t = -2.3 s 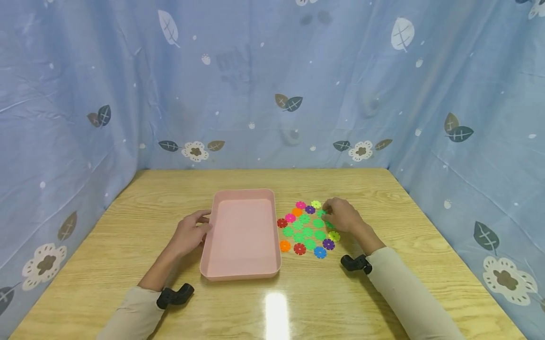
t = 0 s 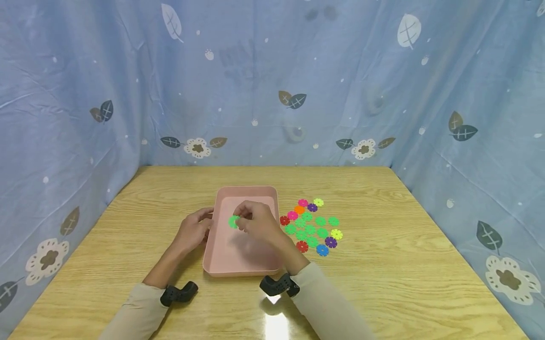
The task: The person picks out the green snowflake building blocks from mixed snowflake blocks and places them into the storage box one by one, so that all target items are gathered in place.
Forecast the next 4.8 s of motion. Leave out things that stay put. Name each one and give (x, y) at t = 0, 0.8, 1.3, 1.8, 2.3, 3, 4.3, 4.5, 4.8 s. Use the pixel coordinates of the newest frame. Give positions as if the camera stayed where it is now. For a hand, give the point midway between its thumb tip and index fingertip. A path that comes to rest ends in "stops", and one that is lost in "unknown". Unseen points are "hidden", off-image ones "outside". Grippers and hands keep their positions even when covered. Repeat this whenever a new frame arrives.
green snowflake block: (234, 222) (222, 244) (219, 251) stops
right hand: (237, 220) (223, 242) (221, 250) (220, 252) (225, 242) (261, 212) (307, 211) (308, 215) (309, 217)

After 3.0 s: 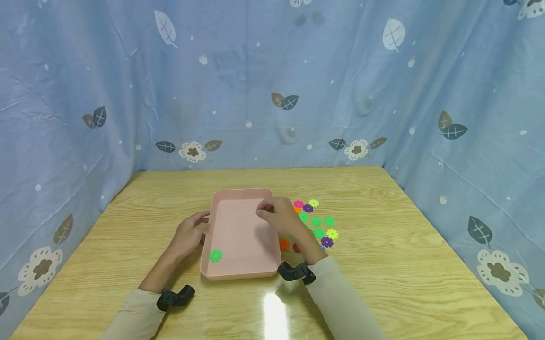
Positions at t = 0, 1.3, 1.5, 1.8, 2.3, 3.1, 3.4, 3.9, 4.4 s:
green snowflake block: (304, 217) (304, 217) (304, 217) (302, 217) (303, 216) (302, 203) (297, 199) (276, 200) (258, 214)
right hand: (258, 214) (303, 212) (304, 216) (305, 218) (306, 218) (305, 201) (298, 197) (276, 198) (259, 213)

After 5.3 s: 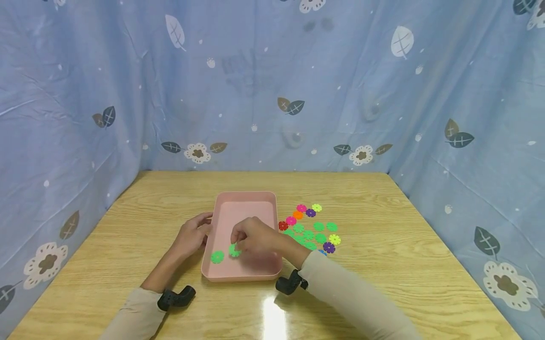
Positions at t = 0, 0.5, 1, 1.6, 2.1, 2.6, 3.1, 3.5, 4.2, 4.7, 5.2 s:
right hand: (236, 249) (232, 255) (232, 255) (230, 255) (241, 242) (260, 223) (279, 218) (290, 224) (297, 229) (302, 232) (300, 224)

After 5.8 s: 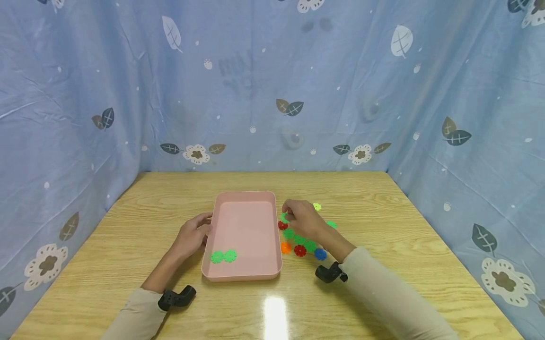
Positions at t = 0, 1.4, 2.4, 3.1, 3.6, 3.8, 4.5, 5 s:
green snowflake block: (284, 218) (256, 231) (244, 250) (243, 254) stops
right hand: (287, 216) (256, 229) (246, 250) (245, 254) (244, 255) (245, 255) (247, 245) (265, 224)

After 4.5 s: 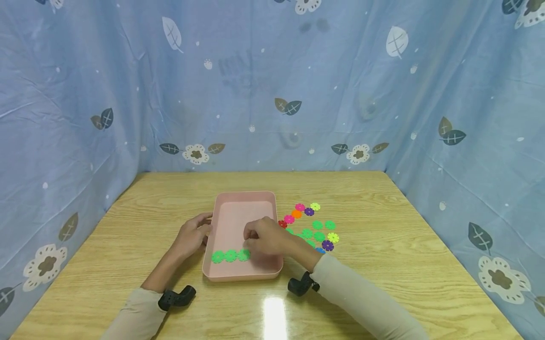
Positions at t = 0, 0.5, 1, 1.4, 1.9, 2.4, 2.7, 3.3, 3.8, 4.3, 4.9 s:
green snowflake block: (290, 231) (290, 231) (290, 231) (290, 231) (290, 231) (288, 232) (288, 232) (288, 224) (282, 222) (275, 224) (263, 237)
right hand: (247, 245) (265, 224) (288, 223) (294, 230) (290, 236) (290, 235) (291, 233) (290, 223) (285, 221) (277, 222) (267, 235)

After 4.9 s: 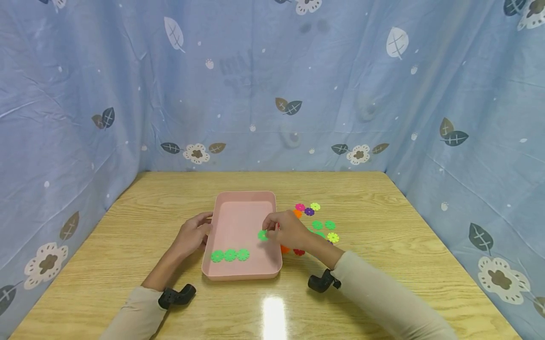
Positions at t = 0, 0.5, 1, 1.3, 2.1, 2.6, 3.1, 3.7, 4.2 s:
green snowflake block: (263, 236) (260, 246) (257, 253) stops
right hand: (267, 235) (262, 245) (260, 251) (259, 253) (259, 248) (266, 235) (277, 228) (302, 224) (315, 223)

